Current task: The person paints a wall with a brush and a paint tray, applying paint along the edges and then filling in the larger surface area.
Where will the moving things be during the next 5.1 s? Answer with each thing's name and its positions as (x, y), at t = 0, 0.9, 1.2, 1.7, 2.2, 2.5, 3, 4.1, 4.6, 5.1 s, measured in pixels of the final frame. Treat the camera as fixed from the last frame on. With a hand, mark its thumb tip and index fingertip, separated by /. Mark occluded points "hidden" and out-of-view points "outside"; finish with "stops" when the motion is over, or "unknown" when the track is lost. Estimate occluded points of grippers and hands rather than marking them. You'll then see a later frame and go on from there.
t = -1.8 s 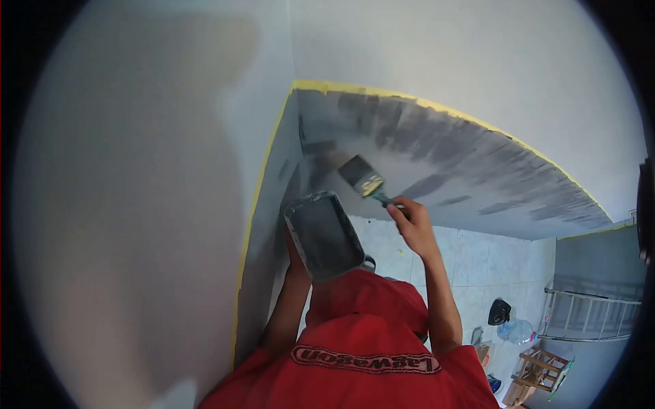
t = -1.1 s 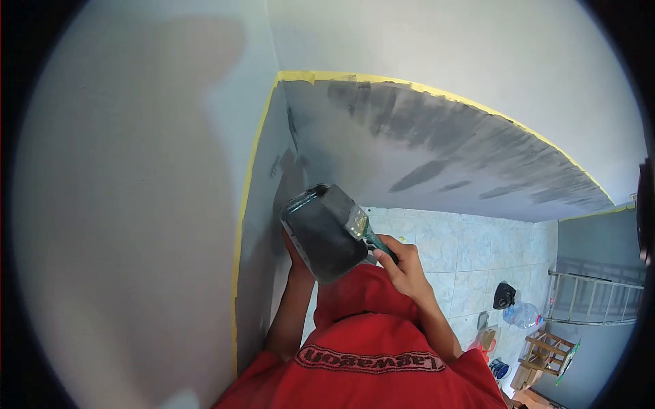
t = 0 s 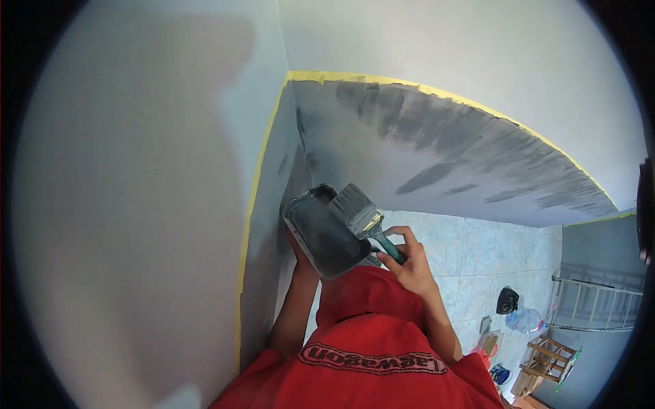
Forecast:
green-handled paintbrush: (370, 227) (356, 241) (356, 241) (357, 241) (356, 242) (357, 237) (369, 226) (398, 207) (403, 199) (393, 194)
right hand: (383, 256)/(388, 232) (381, 266)/(372, 243) (381, 266)/(370, 244) (380, 266)/(371, 244) (381, 265)/(371, 245) (379, 258)/(375, 242) (395, 239)/(383, 242) (415, 225)/(401, 227) (419, 221)/(404, 222) (399, 223)/(396, 217)

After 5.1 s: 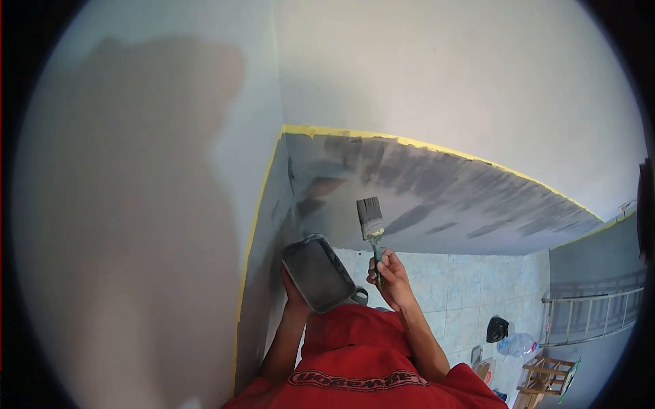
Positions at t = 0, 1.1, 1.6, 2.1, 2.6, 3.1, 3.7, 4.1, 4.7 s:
rectangular gray paint tray: (318, 274) (317, 288) (319, 290) (319, 290) stops
green-handled paintbrush: (374, 236) (314, 203) (313, 220) (314, 197) (324, 218) (327, 190) (315, 227) (324, 196) (321, 218)
left hand: (280, 262)/(306, 248) (286, 276)/(309, 264) (289, 275)/(312, 264) (301, 277)/(320, 266) (286, 277)/(310, 265) (285, 276)/(308, 265) (288, 279)/(306, 267) (288, 277)/(307, 265) (282, 277)/(305, 265)
right hand: (380, 262)/(377, 257) (313, 218)/(312, 215) (310, 227)/(313, 231) (313, 209)/(312, 214) (323, 218)/(320, 223) (330, 206)/(327, 210) (312, 230)/(313, 235) (324, 202)/(321, 207) (321, 227)/(324, 227)

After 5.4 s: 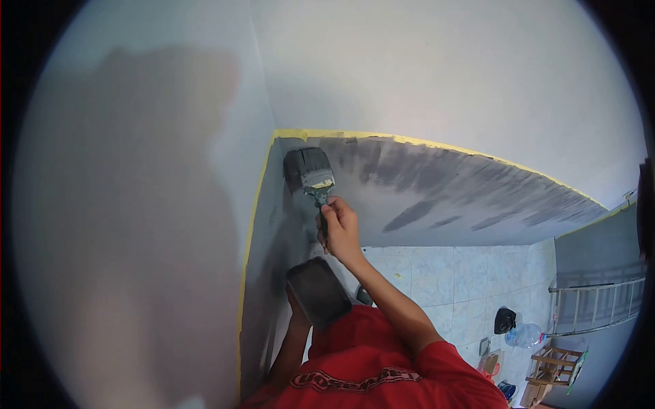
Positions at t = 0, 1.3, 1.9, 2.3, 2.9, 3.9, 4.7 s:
rectangular gray paint tray: (318, 292) (317, 292) (319, 293) (330, 295) (362, 319) outside outside
green-handled paintbrush: (320, 192) (337, 240) (422, 298) (416, 360) (425, 381) (480, 338) (434, 356)
left hand: (291, 280)/(311, 269) (288, 282)/(305, 268) (301, 285)/(312, 270) (307, 284)/(323, 274) (345, 312)/(355, 297) outside/(419, 403) outside
right hand: (324, 206)/(320, 208) (335, 239)/(334, 248) (417, 299)/(420, 304) (410, 359)/(408, 368) (419, 382)/(418, 386) (476, 347)/(479, 348) (437, 364)/(439, 363)

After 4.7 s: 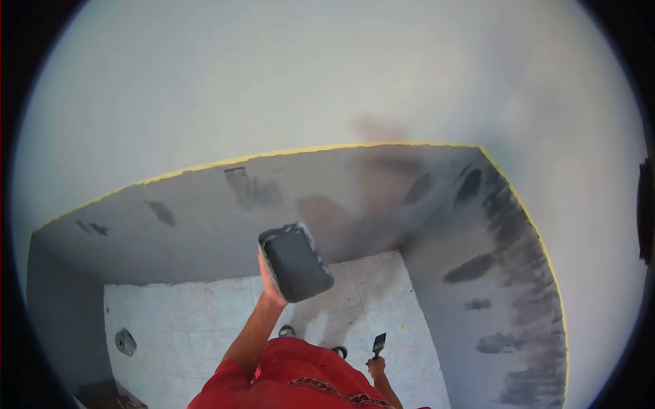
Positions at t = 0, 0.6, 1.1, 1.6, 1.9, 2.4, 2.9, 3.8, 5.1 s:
rectangular gray paint tray: (295, 263) (281, 250) (293, 265) (298, 273) (302, 273) (295, 283) (296, 286) hidden (291, 290)
green-handled paintbrush: (377, 351) (359, 355) (362, 350) (358, 355) (358, 351) (360, 358) (361, 351) stops
left hand: (266, 239)/(300, 233) (260, 226)/(287, 221) (268, 241)/(298, 239) (272, 248)/(303, 245) (276, 250)/(306, 250) (267, 260)/(296, 258) (268, 264)/(297, 262) unknown
right hand: (368, 359)/(369, 361) (349, 363)/(350, 366) (352, 356)/(352, 359) (350, 362)/(351, 365) (351, 361)/(354, 364) (352, 365)/(354, 371) (351, 359)/(352, 365) (354, 361)/(355, 367) (351, 364)/(356, 369)

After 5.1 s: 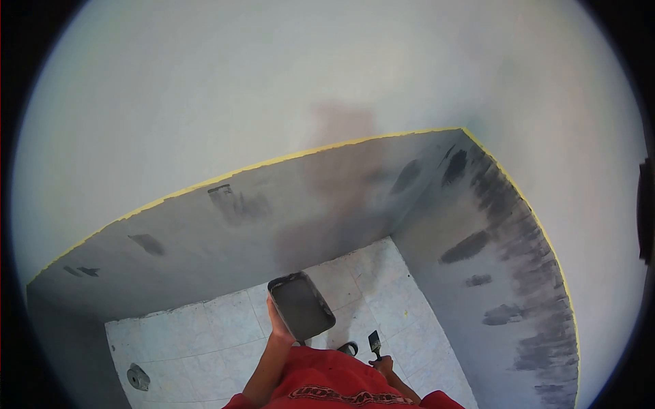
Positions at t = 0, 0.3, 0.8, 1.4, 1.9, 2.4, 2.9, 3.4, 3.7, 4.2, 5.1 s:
rectangular gray paint tray: (301, 306) (299, 305) (300, 304) (283, 269) (313, 225) (314, 222) (301, 236) (305, 243) (300, 245) (299, 239) (295, 234)
green-handled paintbrush: (376, 348) (375, 349) (377, 350) (379, 355) (381, 353) (377, 337) (375, 318) hidden hidden hidden (307, 227)
left hand: (269, 292)/(298, 284) (267, 292)/(296, 284) (269, 289)/(297, 281) (247, 253)/(282, 241) (275, 209)/(299, 200) (278, 201)/(311, 193) (264, 225)/(298, 215) (275, 228)/(305, 224) (271, 231)/(301, 226) (267, 227)/(297, 219) (264, 219)/(298, 216)
right hand: (367, 362)/(373, 365) (367, 362)/(374, 366) (371, 358)/(373, 366) (374, 354)/(374, 364) (377, 351)/(376, 357) (375, 338)/(373, 342) (377, 321)/(370, 325) (354, 288)/(351, 293) (340, 292)/(340, 295) (346, 284)/(344, 286) (320, 239)/(321, 227)

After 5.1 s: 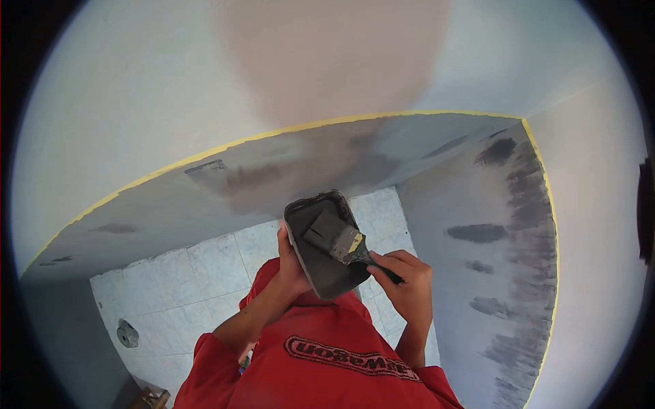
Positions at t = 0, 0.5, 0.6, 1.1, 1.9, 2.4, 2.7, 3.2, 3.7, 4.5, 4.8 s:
rectangular gray paint tray: (327, 244) (331, 244) (330, 244) (325, 243) (278, 312) (233, 311) (205, 293) (197, 263) (199, 254) (197, 248) (200, 249)
green-handled paintbrush: (352, 247) (352, 249) (352, 248) (360, 236) (371, 250) (335, 284) (315, 232) (296, 207) (290, 216) (295, 202) (290, 196)
right hand: (371, 271)/(375, 254) (368, 272)/(372, 257) (368, 272)/(372, 257) (377, 250)/(365, 251) (380, 269)/(370, 262) (344, 304)/(335, 298) (317, 260)/(324, 250) (296, 230)/(305, 222) (294, 232)/(299, 229) (296, 222)/(301, 220) (292, 217)/(296, 215)

